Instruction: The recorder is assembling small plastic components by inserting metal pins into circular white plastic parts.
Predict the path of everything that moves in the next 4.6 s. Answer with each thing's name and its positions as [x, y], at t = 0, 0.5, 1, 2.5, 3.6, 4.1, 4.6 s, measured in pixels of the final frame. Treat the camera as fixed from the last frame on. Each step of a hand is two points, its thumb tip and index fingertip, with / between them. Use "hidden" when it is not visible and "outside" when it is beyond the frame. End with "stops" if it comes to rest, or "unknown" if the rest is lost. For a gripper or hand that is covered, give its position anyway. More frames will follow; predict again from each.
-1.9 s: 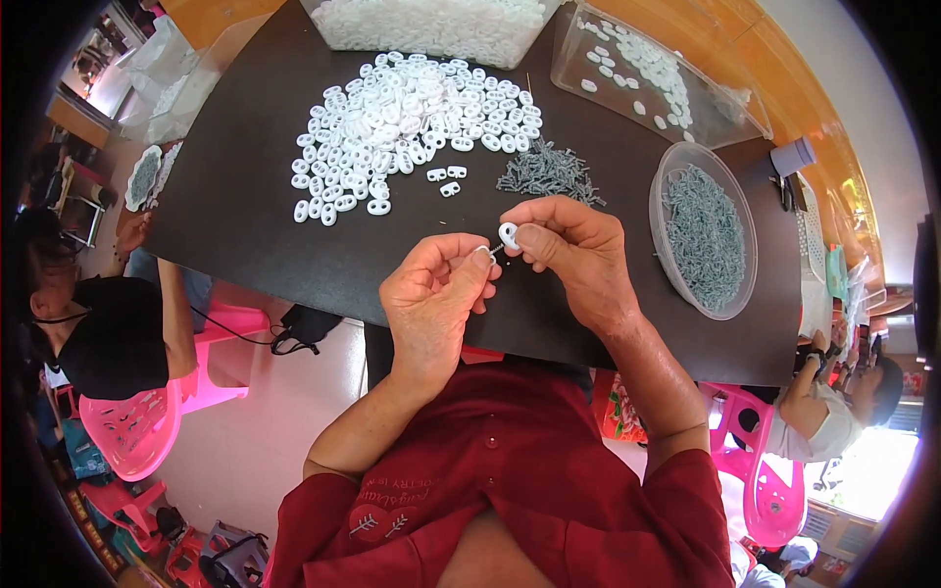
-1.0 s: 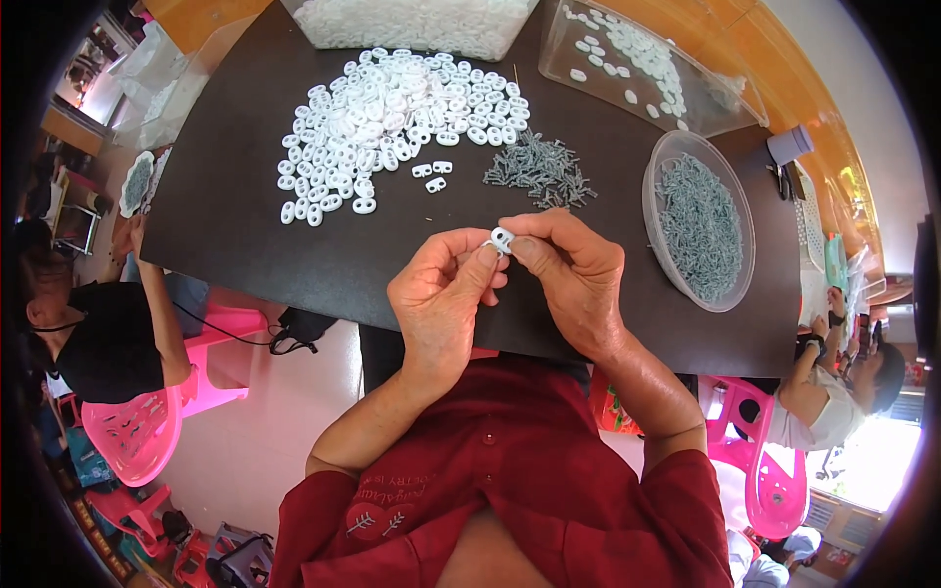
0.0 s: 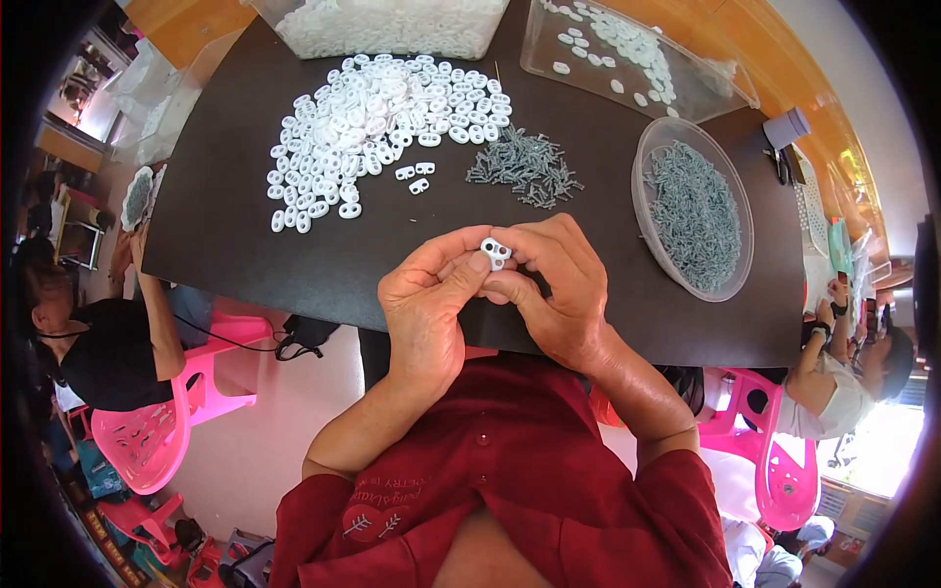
white oval two-hole plastic shell: [496, 248] [493, 259] [485, 255] [473, 278] [678, 12] hidden hidden
small white plastic insert: [496, 262] [491, 272] [488, 272] [473, 288] hidden hidden hidden
left hand: [480, 255]/[485, 230] [477, 268]/[483, 240] [472, 269]/[477, 238] [455, 286]/[463, 257] [407, 201]/[408, 190] [421, 187]/[417, 180] [420, 177]/[416, 178]
right hand: [498, 271]/[500, 234] [491, 278]/[498, 244] [483, 279]/[495, 242] [467, 288]/[479, 259] [683, 3]/outside [480, 244]/[448, 240] [424, 256]/[405, 252]

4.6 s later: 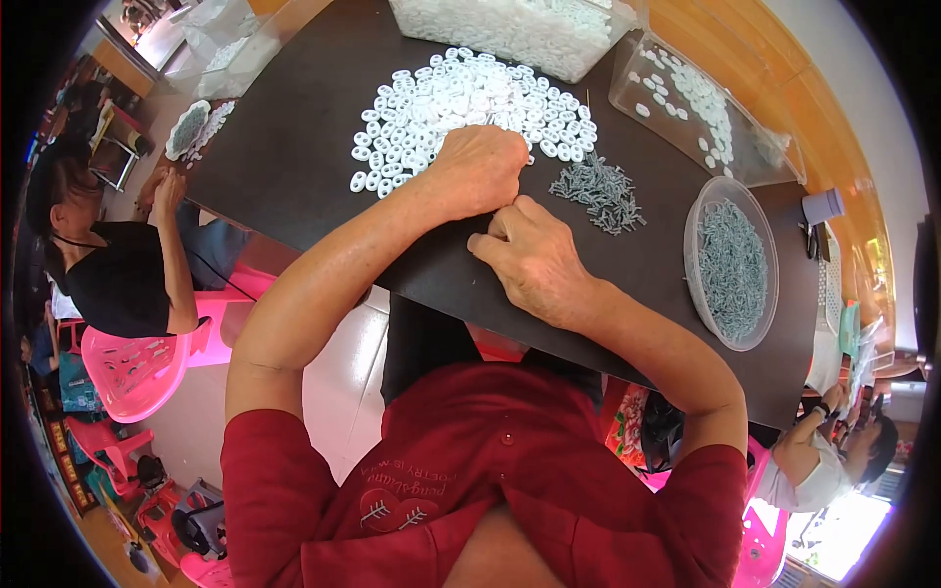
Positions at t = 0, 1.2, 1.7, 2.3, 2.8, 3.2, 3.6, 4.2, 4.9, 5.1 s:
small white plastic insert: hidden [548, 249] [546, 255] [546, 262] [541, 263] [543, 268] [538, 260] [535, 255] [518, 248] [518, 248]
small metal spring pin: hidden [556, 257] [555, 263] [553, 267] [548, 268] [547, 266] [545, 263] [542, 260] [531, 252] [533, 254]
left hand: [503, 177]/[498, 177] [541, 241]/[543, 246] [546, 258]/[546, 243] [541, 259]/[548, 243] [541, 269]/[545, 265] [543, 276]/[542, 269] [540, 267]/[542, 258] [538, 264]/[543, 254] [515, 254]/[524, 241] [517, 257]/[527, 243]
right hand: [495, 250]/[479, 242] [568, 265]/[575, 241] [570, 272]/[575, 252] [567, 274]/[573, 255] [563, 274]/[567, 258] [559, 276]/[564, 263] [552, 269]/[556, 254] [553, 263]/[555, 258] [559, 153]/[563, 148] [549, 153]/[555, 151]

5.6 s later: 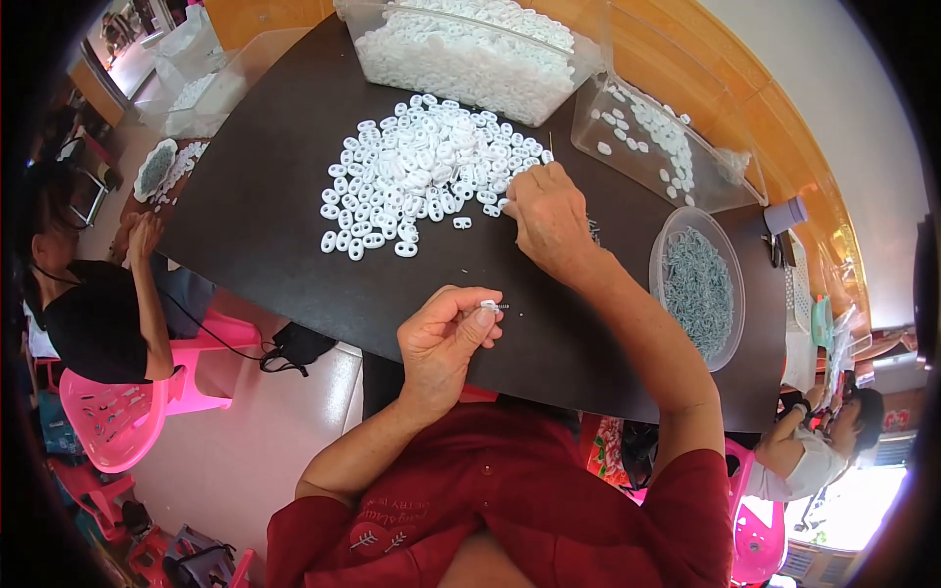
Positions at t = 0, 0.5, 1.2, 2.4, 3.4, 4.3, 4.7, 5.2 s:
small white plastic insert: [490, 306] [496, 308] [499, 317] [498, 316] [510, 323] [514, 333] stops
white oval two-hole plastic shell: [504, 204] [542, 281] [521, 305] [510, 310] [514, 311] [516, 322] [514, 324] [510, 326]
left hand: [487, 310]/[495, 296] [496, 312]/[501, 292] [502, 324]/[505, 304] [502, 326]/[500, 293] [497, 317]/[508, 296] [504, 329]/[512, 304] stops
right hand: [513, 202]/[518, 199] [547, 281]/[539, 269] [533, 302]/[522, 292] [525, 315]/[519, 304] [515, 330]/[519, 298] [513, 338]/[522, 310] [511, 341]/[521, 311] [508, 344]/[519, 311]

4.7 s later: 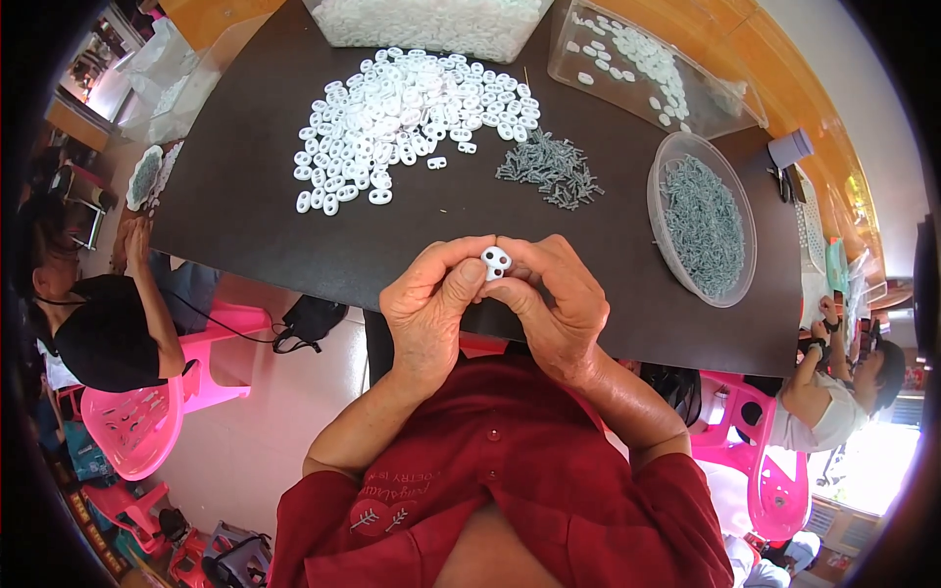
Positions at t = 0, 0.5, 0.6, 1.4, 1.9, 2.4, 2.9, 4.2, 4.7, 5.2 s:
left hand: [480, 266]/[487, 243] [480, 272]/[481, 247] [481, 271]/[482, 247] [478, 272]/[485, 250] [474, 271]/[482, 250] [472, 275]/[479, 255] [477, 278]/[473, 245] [493, 287]/[487, 242] [479, 279]/[480, 242] [487, 292]/[480, 246]
right hand: [497, 280]/[503, 244] [494, 283]/[500, 245] [493, 286]/[501, 245] [488, 285]/[502, 251] [488, 282]/[497, 251] [482, 287]/[496, 255] [497, 282]/[497, 254] [511, 265]/[506, 249] [493, 291]/[499, 248] [510, 269]/[498, 254]

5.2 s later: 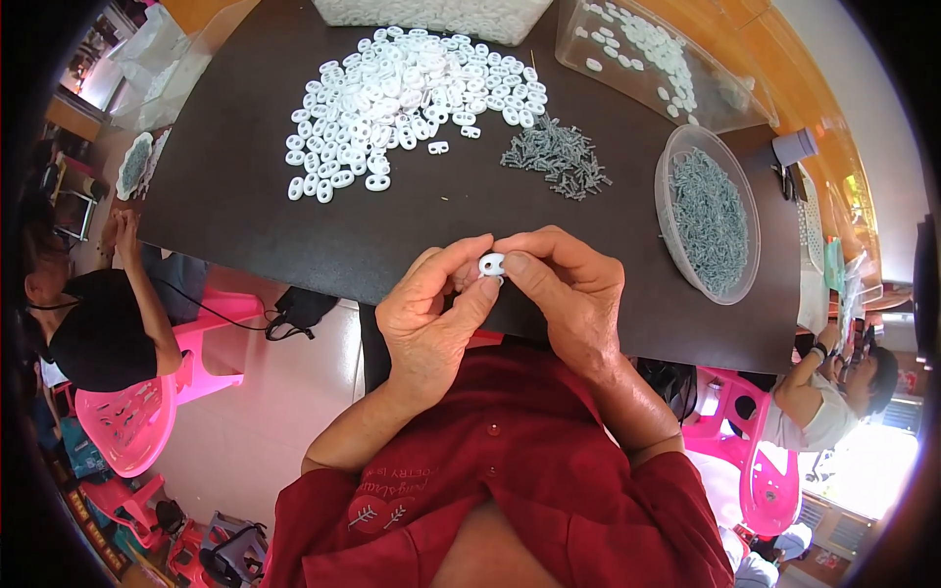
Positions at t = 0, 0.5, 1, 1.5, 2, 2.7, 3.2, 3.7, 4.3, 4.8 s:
small white plastic insert: [496, 279] [488, 273] [479, 264] [476, 260] [479, 257] [476, 263] [487, 256] [498, 268] [487, 267] [479, 267]
white oval two-hole plastic shell: [493, 265] [487, 260] [489, 242] [479, 248] [482, 245] [498, 231] [496, 240] [506, 237] [500, 243] [495, 246]
left hand: [491, 285]/[484, 237] [491, 280]/[472, 222] [483, 271]/[452, 210] [477, 267]/[449, 214] [478, 265]/[464, 224] [473, 267]/[461, 219] [482, 261]/[472, 216] [493, 268]/[486, 232] [488, 272]/[469, 227] [478, 271]/[460, 227]
right hand: [515, 261]/[503, 245] [505, 255]/[496, 246] [507, 237]/[499, 234] [498, 250]/[492, 238] [503, 254]/[496, 235] [521, 230]/[505, 218] [513, 226]/[494, 235] [517, 233]/[502, 222] [513, 238]/[500, 225] [508, 236]/[494, 225]

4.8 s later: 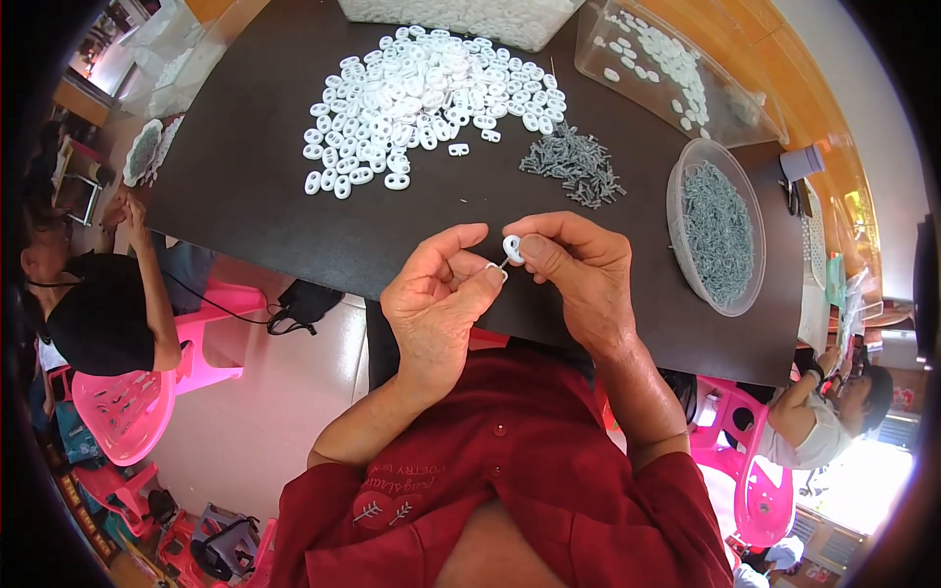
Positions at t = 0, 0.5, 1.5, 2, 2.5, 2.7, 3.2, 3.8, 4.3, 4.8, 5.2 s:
small white plastic insert: [497, 270] [498, 268] [499, 264] [499, 260] [514, 269] [513, 272] [508, 272] [504, 279] [501, 282] [493, 289] [495, 291]
white oval two-hole plastic shell: [513, 250] [511, 251] [500, 255] [502, 248] [515, 254] [512, 255] [508, 259] [503, 264] [500, 270] [493, 276] [494, 279]
right hand: [527, 240]/[513, 230] [524, 242]/[510, 232] [517, 252]/[504, 237] [508, 271]/[508, 234] [515, 284]/[522, 244] [512, 284]/[519, 249] [507, 283]/[518, 244] [498, 289]/[513, 250] [491, 291]/[512, 253] [485, 296]/[505, 257] [489, 295]/[507, 260]

